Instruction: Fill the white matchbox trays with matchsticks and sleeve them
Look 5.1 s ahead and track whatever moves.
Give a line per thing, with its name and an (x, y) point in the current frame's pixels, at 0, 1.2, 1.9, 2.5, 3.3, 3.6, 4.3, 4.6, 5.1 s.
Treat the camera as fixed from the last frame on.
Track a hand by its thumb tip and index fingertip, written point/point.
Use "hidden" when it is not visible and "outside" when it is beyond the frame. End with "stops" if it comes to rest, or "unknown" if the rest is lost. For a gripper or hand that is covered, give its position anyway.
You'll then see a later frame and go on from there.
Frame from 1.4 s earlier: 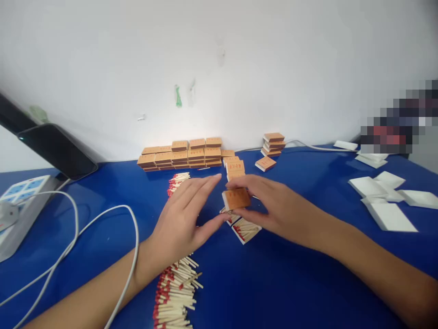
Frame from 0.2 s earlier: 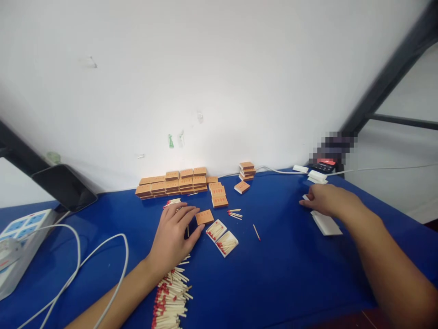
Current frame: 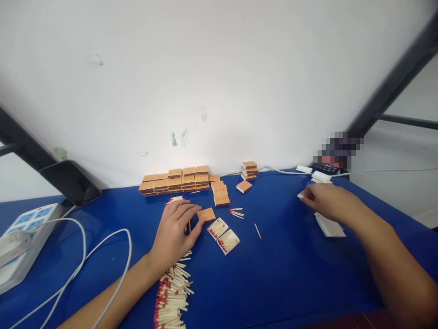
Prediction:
white matchbox tray: (302, 196) (210, 208) (212, 218) (212, 214) (213, 218) (213, 220) (208, 212) (208, 214) (209, 215)
small bunch of red-tipped matchsticks: (237, 215) (234, 213) (214, 223) hidden hidden hidden hidden hidden hidden
small bunch of red-tipped matchsticks: (237, 209) hidden hidden (235, 213) (219, 212) (216, 225) hidden hidden hidden
left hand: (202, 221)/(204, 209) (204, 218)/(203, 206) (208, 228)/(210, 212) (208, 225)/(207, 212) (210, 228)/(211, 212) (210, 229)/(212, 214) (206, 222)/(203, 210) stops
right hand: (295, 197)/(307, 204) (236, 212)/(242, 216) (221, 221)/(221, 222) (236, 212)/(241, 212) (224, 212)/(228, 214) (221, 218)/(221, 220) (228, 242)/(231, 247) (227, 241)/(235, 246) (228, 237)/(234, 244)

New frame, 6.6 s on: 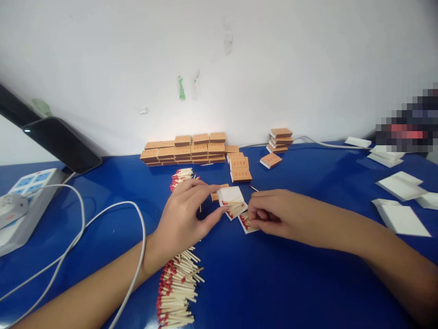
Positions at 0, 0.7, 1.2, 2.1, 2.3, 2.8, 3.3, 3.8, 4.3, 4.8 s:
white matchbox tray: (231, 196) (232, 198) (235, 199) (239, 206) (237, 205) (229, 190) (234, 194) stops
left hand: (226, 206)/(225, 187) (226, 208)/(227, 188) (229, 210)/(230, 190) (233, 219)/(232, 197) (233, 217)/(231, 197) (223, 203)/(219, 186) (226, 207)/(223, 188) stops
right hand: (251, 221)/(262, 226) (255, 212)/(256, 211) (250, 194)/(244, 195) (246, 198)/(245, 201) (247, 198)/(244, 202) (254, 209)/(258, 214) (254, 220)/(261, 227) (254, 217)/(259, 227) (257, 210)/(263, 212) (249, 220)/(256, 225)

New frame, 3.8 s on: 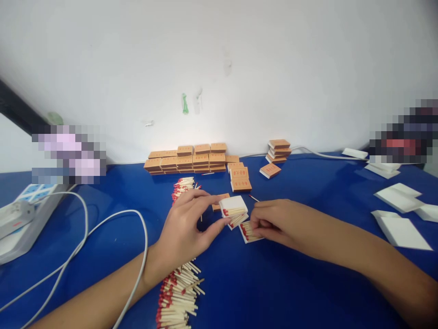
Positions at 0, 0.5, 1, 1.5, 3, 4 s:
right hand: (254, 229)/(259, 239) (257, 221)/(262, 224) (249, 232)/(256, 236) (256, 229)/(264, 235) (252, 226)/(263, 233) (254, 219)/(256, 225)

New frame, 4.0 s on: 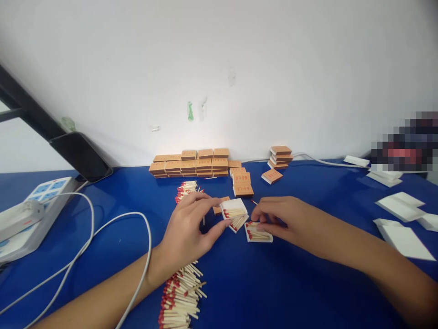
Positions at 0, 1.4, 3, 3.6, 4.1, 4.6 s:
white matchbox tray: (233, 209) (246, 215) (240, 222) (239, 221) (240, 238) (240, 217)
left hand: (228, 221)/(225, 202) (210, 198)/(203, 170) unknown
right hand: (256, 223)/(258, 229) (250, 226)/(243, 213) (245, 239)/(246, 223) (244, 236)/(243, 220) (246, 252)/(239, 232) (244, 228)/(236, 208)

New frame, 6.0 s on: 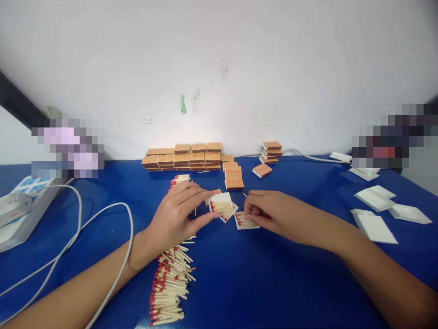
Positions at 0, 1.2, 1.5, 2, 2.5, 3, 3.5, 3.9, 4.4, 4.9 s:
right hand: (246, 214)/(253, 221) (246, 217)/(249, 223) (245, 218)/(253, 225) (248, 218)/(254, 223) (247, 218)/(254, 222) (249, 216)/(255, 223) (251, 217)/(258, 224) (252, 216)/(258, 219) (249, 202)/(248, 204) (249, 197)/(249, 199)

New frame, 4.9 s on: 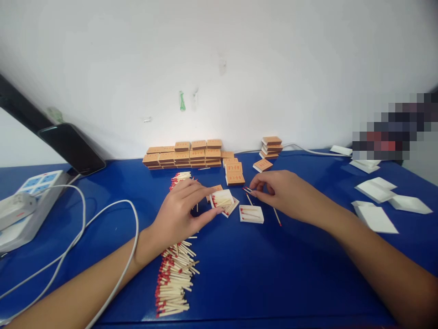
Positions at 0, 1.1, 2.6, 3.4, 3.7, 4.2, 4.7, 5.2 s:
white matchbox tray: (222, 199) (226, 204) (223, 199) (224, 201) (224, 202) (224, 202) (225, 203) (231, 214)
left hand: (220, 210)/(222, 189) (225, 216)/(225, 195) (222, 210)/(225, 189) (223, 212)/(225, 188) (224, 212)/(225, 189) (224, 213)/(226, 190) (224, 213)/(224, 193) (231, 227)/(230, 204)
right hand: (250, 192)/(250, 194) (234, 198)/(236, 201) (246, 212)/(256, 218) (249, 210)/(260, 217) (250, 213)/(263, 219) (250, 214)/(264, 218) (252, 209)/(260, 211) (237, 204)/(237, 208)

